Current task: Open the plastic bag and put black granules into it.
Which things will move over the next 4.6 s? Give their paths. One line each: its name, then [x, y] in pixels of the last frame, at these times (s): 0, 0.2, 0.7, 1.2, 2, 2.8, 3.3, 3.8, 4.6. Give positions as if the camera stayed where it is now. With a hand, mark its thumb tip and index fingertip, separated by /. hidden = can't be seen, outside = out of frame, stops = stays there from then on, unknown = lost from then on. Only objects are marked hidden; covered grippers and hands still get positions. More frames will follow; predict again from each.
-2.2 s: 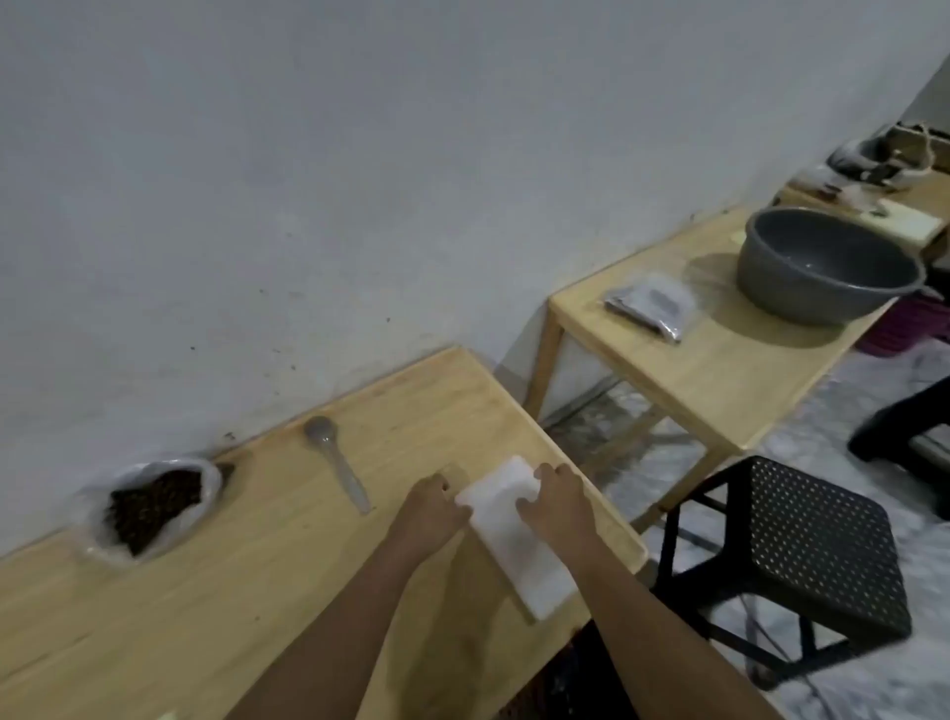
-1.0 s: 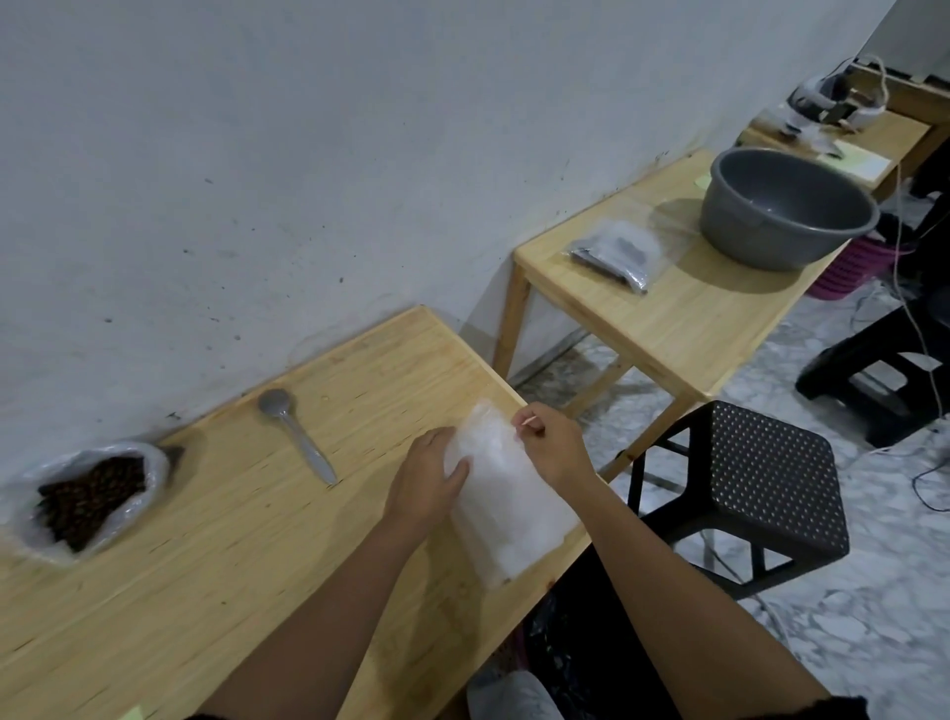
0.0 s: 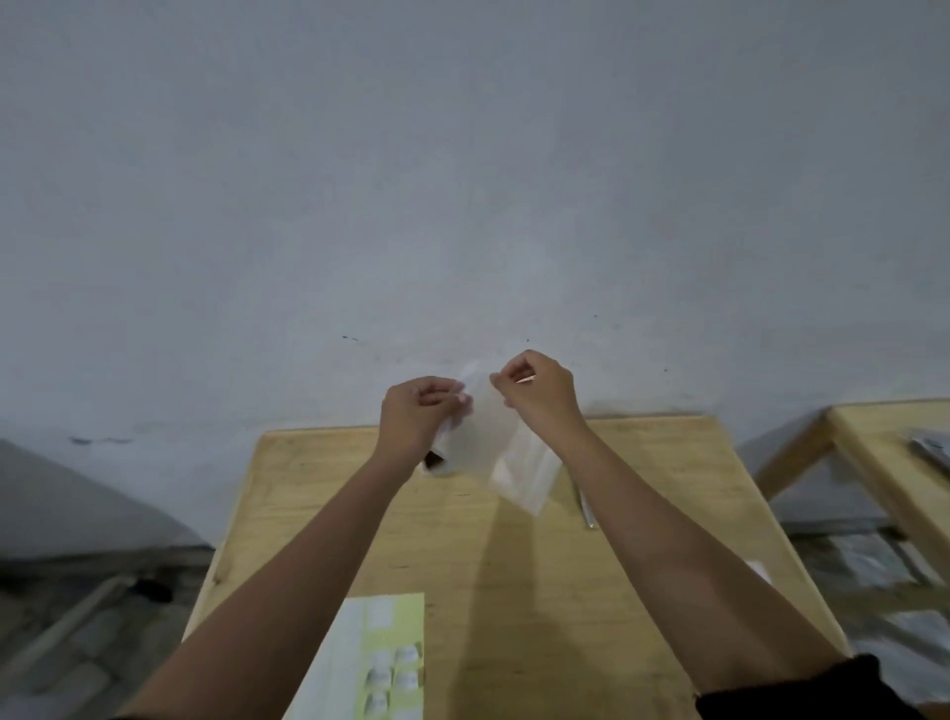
clear plastic zip bag: [497, 441] [460, 425] [463, 401] [460, 402] [464, 430] [468, 406] [461, 389] [456, 393] [422, 411]
metal spoon: [585, 508] [585, 508] [585, 508] [585, 508] [585, 508] [585, 508] [585, 508] [585, 508] [567, 452]
left hand: [464, 399]/[462, 391] [460, 394]/[462, 387] [468, 394]/[467, 375] [464, 390]/[469, 377] [454, 406]/[461, 394] [504, 457]/[462, 341] [497, 421]/[460, 347] [496, 418]/[461, 356] [451, 432]/[418, 372]
right hand: [494, 375]/[502, 381] [455, 372]/[466, 379] [459, 366]/[459, 369] [463, 367]/[459, 367] [474, 401]/[469, 393] [477, 372]/[472, 370] [474, 397]/[456, 388] [461, 414]/[465, 378] [564, 480]/[574, 470]

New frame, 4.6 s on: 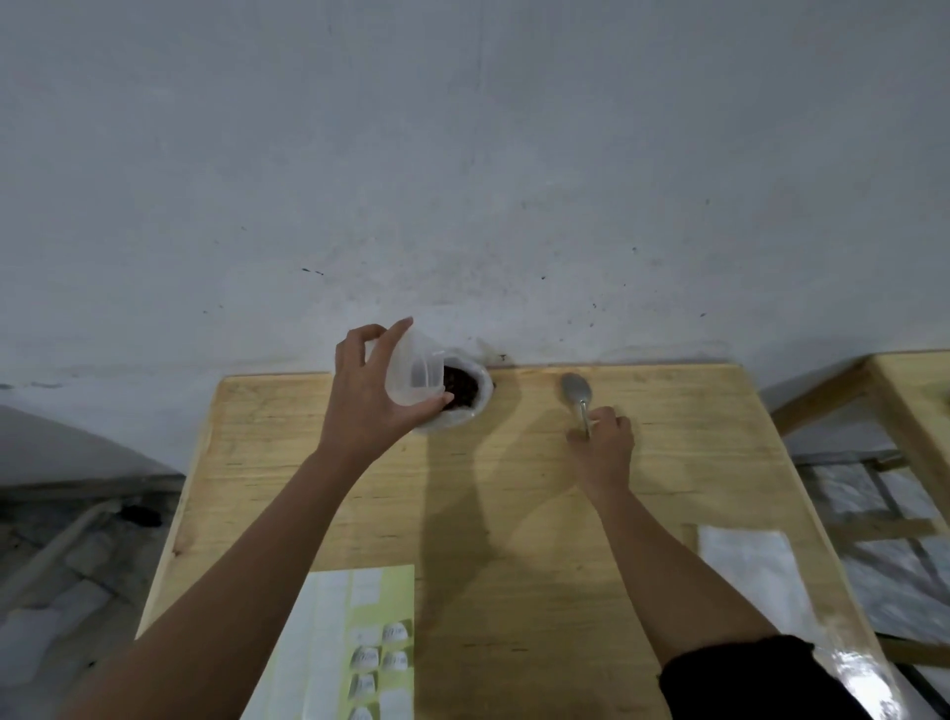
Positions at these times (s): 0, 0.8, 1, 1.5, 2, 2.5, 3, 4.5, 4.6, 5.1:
clear plastic zip bag: [411, 371] [381, 378] [366, 391] [347, 409] [412, 390] [379, 400] [340, 414] [336, 423] [342, 420] [412, 403]
metal spoon: [582, 411] [525, 395] [478, 398] [464, 404] [498, 385] [466, 394] [470, 406] [451, 417] [457, 413] [496, 421]
left hand: [448, 395]/[406, 319] [427, 402]/[384, 331] [410, 415]/[366, 342] [398, 437]/[359, 358] [463, 428]/[434, 343] [420, 430]/[389, 351] [395, 444]/[362, 364] [392, 448]/[357, 374] [396, 446]/[361, 372] [454, 439]/[424, 355]
right hand: [574, 439]/[586, 428] [562, 387]/[558, 384] [523, 374]/[508, 377] [519, 389]/[503, 393] [546, 349]/[529, 361] [503, 380]/[489, 378] [522, 392]/[505, 398] [507, 400]/[495, 400] [518, 393]/[504, 394] [554, 368]/[531, 376]

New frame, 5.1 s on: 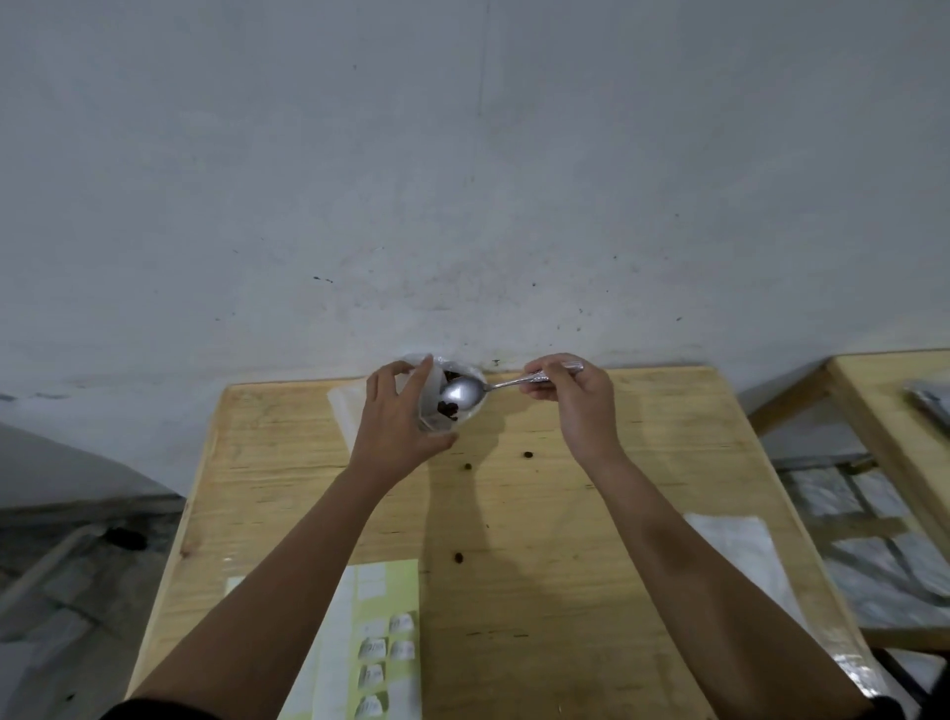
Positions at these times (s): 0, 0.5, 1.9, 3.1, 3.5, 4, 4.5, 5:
clear plastic zip bag: [416, 401] [383, 400] [454, 402] [478, 432] [483, 439] [494, 445] [483, 435] [483, 440]
metal spoon: [508, 383] [489, 399] hidden hidden hidden hidden hidden hidden
left hand: [455, 433]/[426, 355] [421, 426]/[382, 352] [431, 358]/[411, 330] [448, 366]/[446, 360] [467, 381]/[463, 358] [464, 388]/[470, 369] [443, 377]/[449, 356] [458, 387]/[462, 364]
right hand: [547, 363]/[527, 371] [520, 400]/[504, 398] [487, 401]/[486, 397] [500, 368]/[509, 360] [483, 383]/[506, 370] [478, 378]/[507, 374] [510, 385]/[517, 377] [522, 387]/[511, 383]

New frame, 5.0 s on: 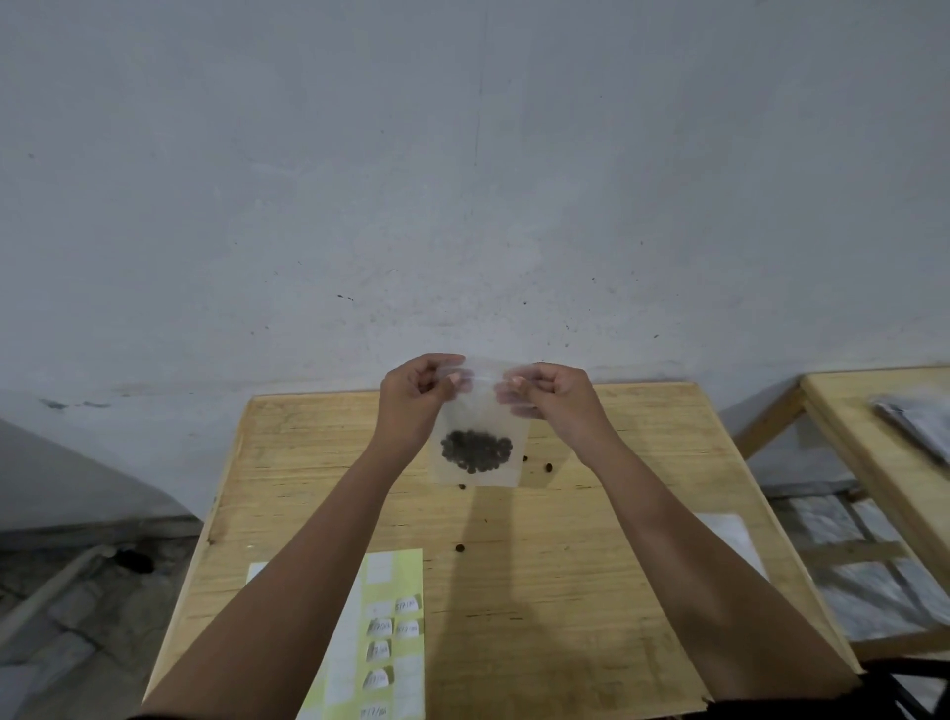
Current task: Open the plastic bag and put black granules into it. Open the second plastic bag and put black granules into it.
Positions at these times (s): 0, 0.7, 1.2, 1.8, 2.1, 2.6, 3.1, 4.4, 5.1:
clear plastic zip bag: [479, 425] [510, 459] [536, 567] stops
clear plastic zip bag: [733, 546] [733, 546] [733, 546] [733, 546] [754, 569] [795, 514] [794, 438] [511, 299] [499, 353]
left hand: [458, 380]/[462, 362] [492, 408]/[476, 378] [514, 542]/[491, 495] [629, 533]/[620, 500] [694, 574]/[674, 530] [712, 504]/[691, 462] [673, 406]/[672, 392] [494, 300]/[476, 285] [459, 352]/[477, 339]
right hand: [512, 381]/[504, 379] [544, 426]/[565, 404] [548, 538]/[561, 512] [688, 534]/[691, 518] [726, 586]/[750, 569] [768, 516]/[766, 499] [723, 413]/[708, 395] [474, 274]/[471, 277] [471, 334]/[469, 330]

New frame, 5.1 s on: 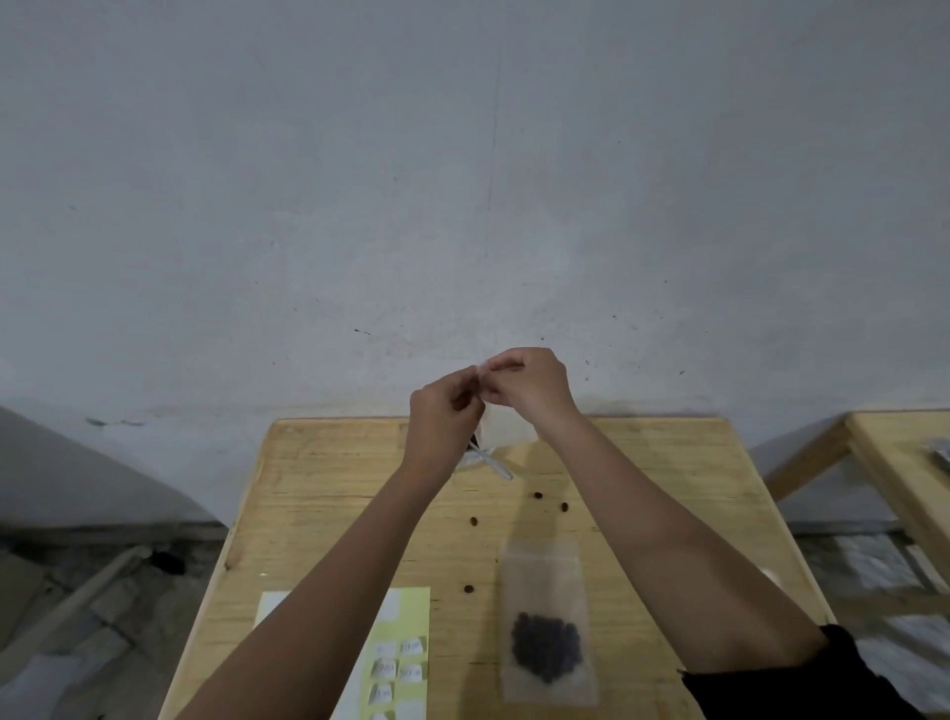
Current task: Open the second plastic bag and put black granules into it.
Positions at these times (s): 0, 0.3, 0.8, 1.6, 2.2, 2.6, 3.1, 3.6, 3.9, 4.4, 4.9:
clear plastic zip bag: [500, 419] [485, 434] [480, 407] [458, 406] [397, 414] [387, 426] [380, 426] [380, 438] [412, 440] [412, 437] [385, 446]
metal spoon: [491, 463] [491, 463] [491, 463] [491, 463] [491, 463] [478, 438] [474, 439] [496, 429] [490, 431] [500, 429] [484, 445]
left hand: [469, 396]/[488, 383] [440, 391]/[445, 376] [517, 452]/[477, 338] [493, 430]/[463, 354] [432, 438]/[390, 368] [417, 449]/[388, 385] [405, 449]/[382, 386] [408, 465]/[387, 393] [445, 473]/[428, 393] [435, 470]/[425, 395] [410, 475]/[399, 402]
right hand: [482, 377]/[480, 374] [507, 395]/[484, 395] [489, 371]/[479, 367] [456, 413]/[460, 390] [489, 439]/[500, 429] [492, 448]/[484, 450] [496, 437]/[481, 448] [528, 432]/[517, 432] [523, 418]/[509, 423] [528, 431]/[519, 431] [512, 449]/[498, 451]

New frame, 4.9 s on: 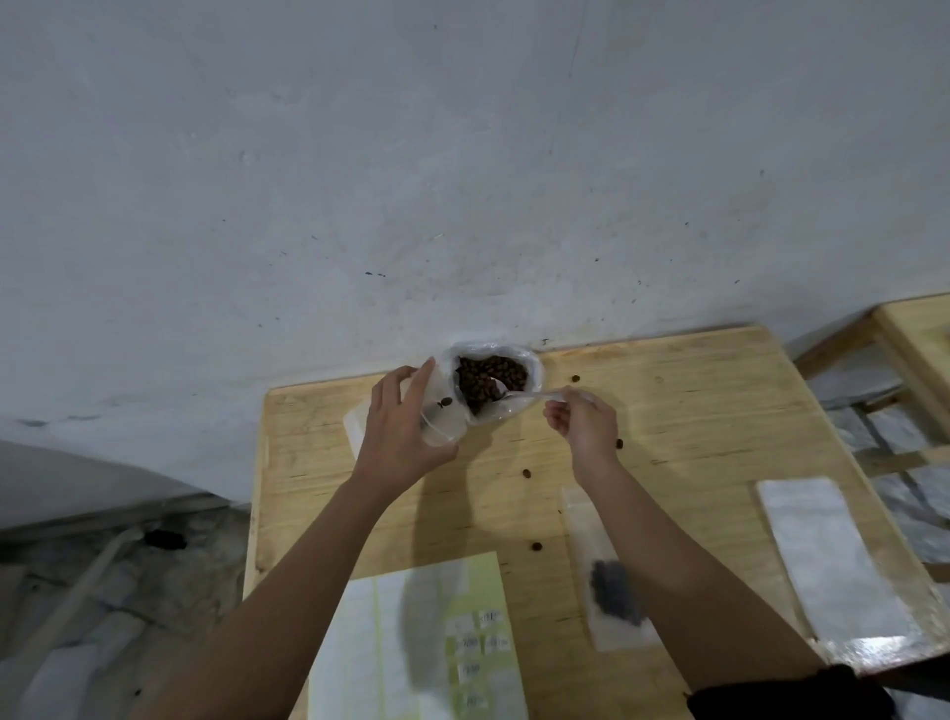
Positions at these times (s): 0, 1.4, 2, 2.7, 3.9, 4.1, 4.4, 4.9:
clear plastic zip bag: [423, 411] [417, 418] [453, 409] [446, 406] [505, 389] [502, 390] [494, 390] [519, 401]
metal spoon: [534, 393] [515, 405] [559, 396] [523, 408] [562, 436] [562, 436] [562, 436] hidden
left hand: [459, 440]/[430, 357] [452, 448]/[422, 361] [495, 442]/[467, 357] [482, 440]/[438, 350] [478, 324]/[465, 288] [476, 321]/[466, 287] [473, 319]/[458, 289] [495, 336]/[486, 312]
right hand: [565, 393]/[553, 398] [544, 404]/[534, 408] [597, 378]/[584, 384] [547, 414]/[540, 410] [543, 321]/[544, 296] [543, 324]/[548, 299] [531, 325]/[537, 301] [519, 332]/[544, 318]

